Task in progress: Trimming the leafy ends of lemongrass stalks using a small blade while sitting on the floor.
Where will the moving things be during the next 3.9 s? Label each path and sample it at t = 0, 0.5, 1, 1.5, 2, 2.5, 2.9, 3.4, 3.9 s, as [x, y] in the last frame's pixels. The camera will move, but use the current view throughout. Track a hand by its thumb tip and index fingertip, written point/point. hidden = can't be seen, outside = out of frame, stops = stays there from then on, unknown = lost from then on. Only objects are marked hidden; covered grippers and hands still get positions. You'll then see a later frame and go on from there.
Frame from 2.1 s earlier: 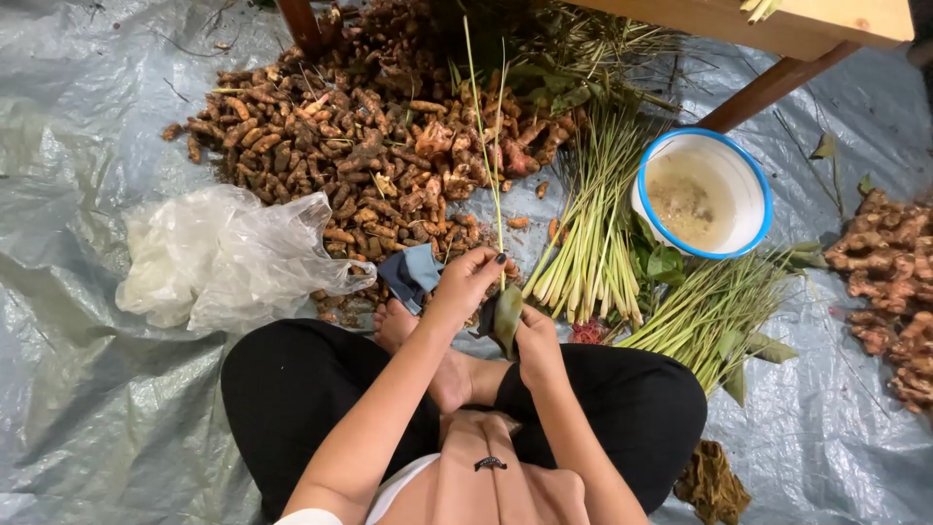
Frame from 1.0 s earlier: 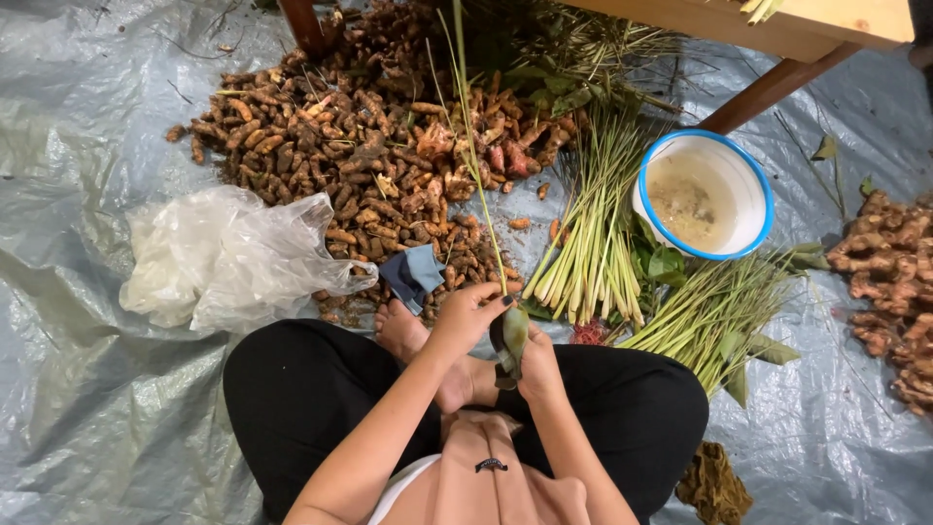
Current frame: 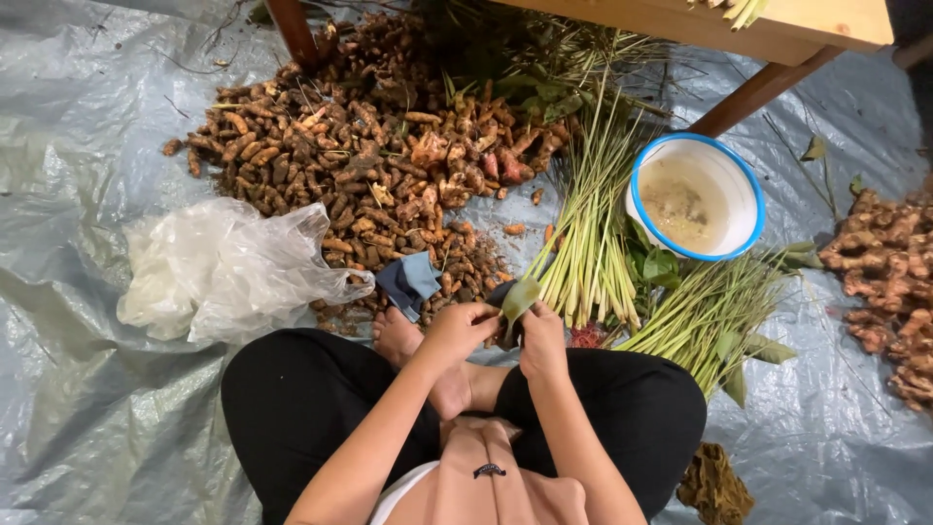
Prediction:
gray-green cloth: [515, 302] [552, 275] [596, 247] [625, 256] [530, 276] [523, 282] [506, 305] [496, 322] [494, 331]
lemongrass stalk: [566, 222] [539, 275] [521, 295] [501, 280] [552, 242] [554, 233] [557, 216] [530, 195] [488, 197]
left hand: [503, 320]/[504, 318] [464, 351]/[470, 343] [429, 368]/[436, 364] [430, 356]/[435, 358] [481, 332]/[488, 328] [484, 335]/[490, 338] [496, 326]/[489, 344] [501, 288]/[495, 279] [492, 274]/[495, 282]
right hand: [516, 298]/[516, 296] [558, 260]/[557, 261] [609, 236]/[611, 232] [648, 245]/[634, 241] [536, 263]/[533, 264] [531, 270]/[524, 274] [508, 300]/[499, 304] [493, 310]/[484, 323] [495, 333]/[485, 327]

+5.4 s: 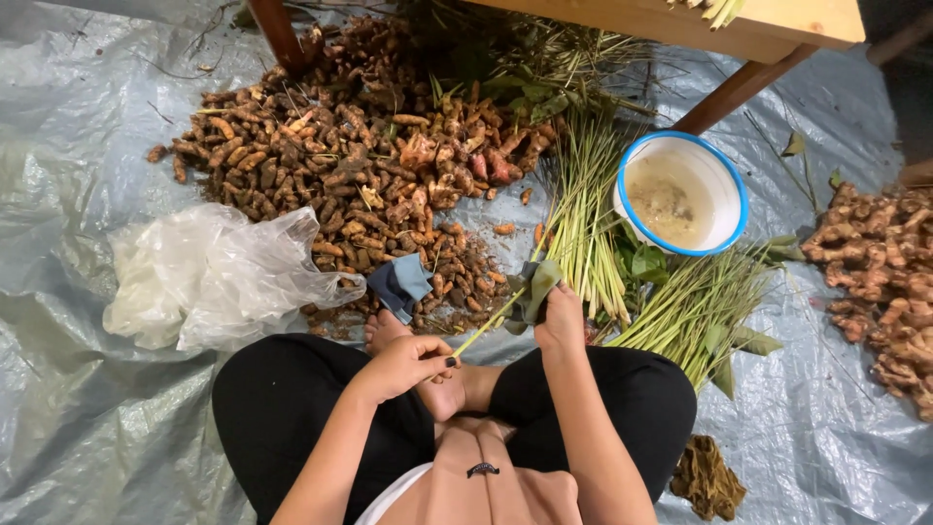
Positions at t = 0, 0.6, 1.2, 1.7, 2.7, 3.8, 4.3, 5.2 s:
gray-green cloth: [535, 290] [610, 246] [579, 281] [530, 274] [510, 311] [512, 310] [543, 300] [560, 292]
lemongrass stalk: [526, 286] [523, 303] [519, 237] [545, 236] [532, 222] [519, 159] [555, 122] outside
left hand: [451, 363]/[456, 362] [432, 376]/[434, 378] [467, 331]/[471, 329] [485, 336]/[490, 330] [487, 298]/[481, 298] [516, 271]/[522, 274] [546, 225]/[558, 216] outside
right hand: [544, 272]/[543, 271] [628, 224]/[626, 226] [601, 282]/[591, 278] [546, 262]/[537, 266] [513, 309]/[500, 319] [510, 302]/[502, 314] [555, 283]/[544, 283] [563, 283]/[551, 284]

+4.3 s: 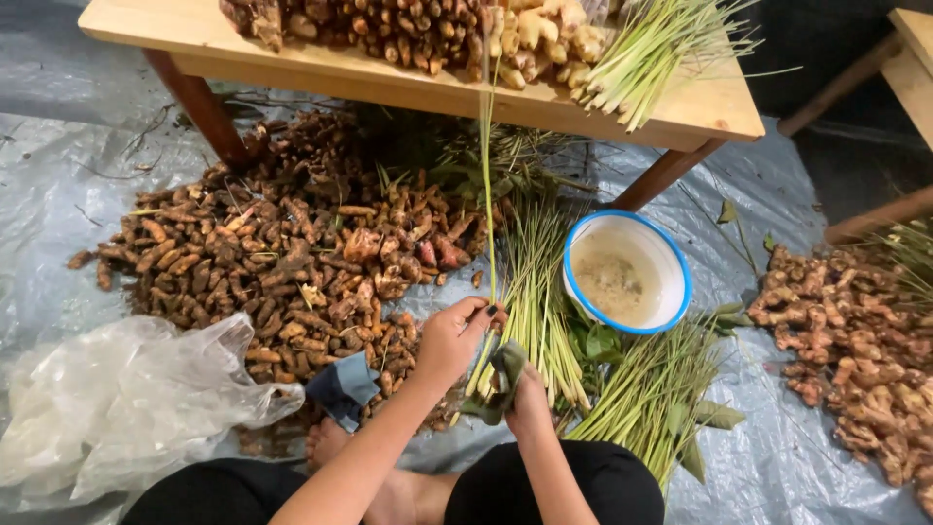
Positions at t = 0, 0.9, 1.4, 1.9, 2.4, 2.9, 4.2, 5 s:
gray-green cloth: [500, 379] [520, 363] [540, 348] [587, 371] [570, 387] [523, 374] [527, 342] [530, 363]
lemongrass stalk: [488, 211] [652, 50] hidden hidden hidden hidden hidden hidden
lemongrass stalk with a brown leaf: hidden hidden hidden [500, 295] [491, 292] [484, 318] [493, 361] [480, 350]
left hand: [488, 316]/[500, 304] [613, 71]/[610, 67] [543, 212]/[548, 204] [482, 336]/[483, 332] [476, 343]/[473, 342] [451, 391]/[460, 395] [412, 448]/[425, 453] [409, 438]/[428, 434]
right hand: [511, 360]/[501, 360] [522, 353]/[511, 354] [549, 335]/[535, 338] [609, 350]/[593, 363] [588, 367]/[572, 375] [533, 369]/[525, 358] [544, 326]/[534, 329] [546, 356]/[536, 346]

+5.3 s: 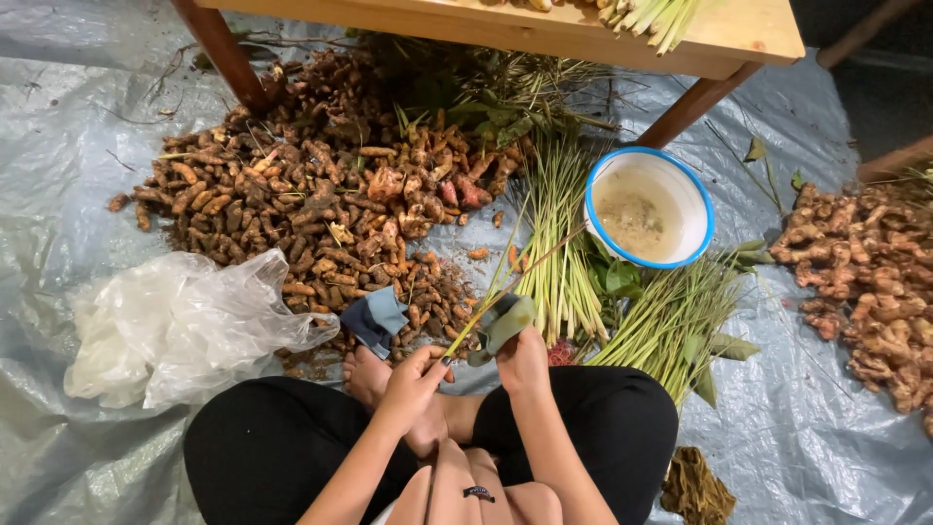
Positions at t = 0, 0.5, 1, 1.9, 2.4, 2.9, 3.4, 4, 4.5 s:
gray-green cloth: [503, 322] [499, 321] [544, 285] [564, 281] [492, 307] [522, 281] [493, 309] [477, 323] [474, 349]
lemongrass stalk with a brown leaf: [494, 293] [492, 304] [489, 308] [475, 300] [506, 266] [534, 253] [532, 227] [476, 214] [425, 212]
left hand: [446, 364]/[453, 359] [447, 375]/[449, 366] [435, 386]/[439, 381] [431, 376]/[434, 370] [466, 348]/[469, 345] [470, 363]/[472, 362] [470, 337]/[473, 338] [457, 298]/[464, 287] [448, 273]/[461, 275]
right hand: [521, 311]/[508, 305] [510, 311]/[502, 309] [560, 275]/[552, 269] [577, 273]/[567, 261] [499, 294]/[496, 294] [531, 265]/[524, 271] [495, 304]/[485, 304] [478, 314]/[465, 314] [474, 337]/[460, 341]

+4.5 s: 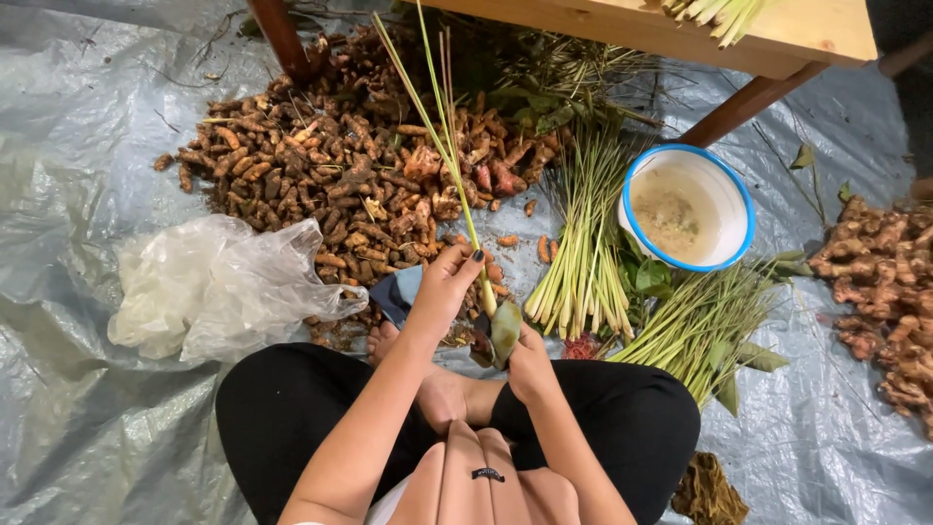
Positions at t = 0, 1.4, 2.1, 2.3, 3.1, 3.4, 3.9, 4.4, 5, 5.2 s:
gray-green cloth: [499, 334] [519, 341] [516, 335] [519, 331] [540, 311] [511, 318] [527, 299] [553, 267] [614, 233] [585, 260]
lemongrass stalk with a brown leaf: [461, 193] [465, 197] [493, 193] [474, 203] [532, 222] [538, 250] [528, 285] [515, 295] [483, 308] [479, 290]
left hand: [480, 255]/[493, 258] [498, 278]/[506, 274] [508, 289]/[514, 273] [511, 299]/[514, 290] [503, 315]/[517, 308] [494, 341]/[500, 350] [463, 373]/[482, 376] [434, 392]/[451, 392] [415, 393]/[432, 397] [428, 373]/[446, 374]
right hand: [499, 322]/[485, 325] [517, 323]/[515, 314] [513, 328]/[514, 316] [516, 330]/[518, 316] [537, 316]/[524, 305] [507, 316]/[504, 316] [533, 289]/[524, 286] [561, 254]/[552, 252] [635, 216]/[625, 211] [603, 250]/[590, 241]

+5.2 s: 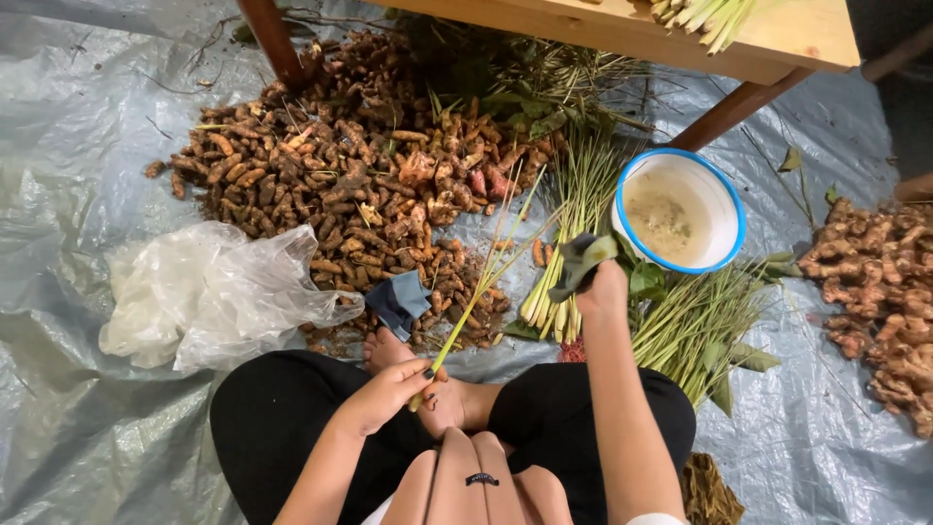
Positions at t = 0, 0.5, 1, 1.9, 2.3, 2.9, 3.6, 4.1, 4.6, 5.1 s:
gray-green cloth: [582, 262] [528, 285] [519, 295] [500, 321] [493, 332] [505, 341] [524, 332] [510, 338] [513, 343] [527, 323]
lemongrass stalk with a brown leaf: [477, 295] [537, 257] [542, 231] [509, 221] [480, 212] [502, 200] [453, 207] [451, 207] [441, 209] [523, 231]
left hand: [427, 378]/[445, 378] [481, 345]/[492, 342] [488, 345]/[490, 342] [495, 296]/[497, 287] [488, 277]/[499, 289] [497, 295]/[514, 286] [500, 293]/[503, 291] [497, 293]/[490, 293] [498, 296]/[484, 302] [500, 309]/[497, 313]
right hand: [600, 253]/[586, 243] [533, 272]/[529, 271] [521, 283]/[512, 286] [503, 326]/[490, 323] [496, 342]/[494, 319] [501, 326]/[488, 326] [526, 347]/[523, 362] [501, 336]/[501, 326] [505, 340]/[503, 342] [536, 318]/[523, 321]

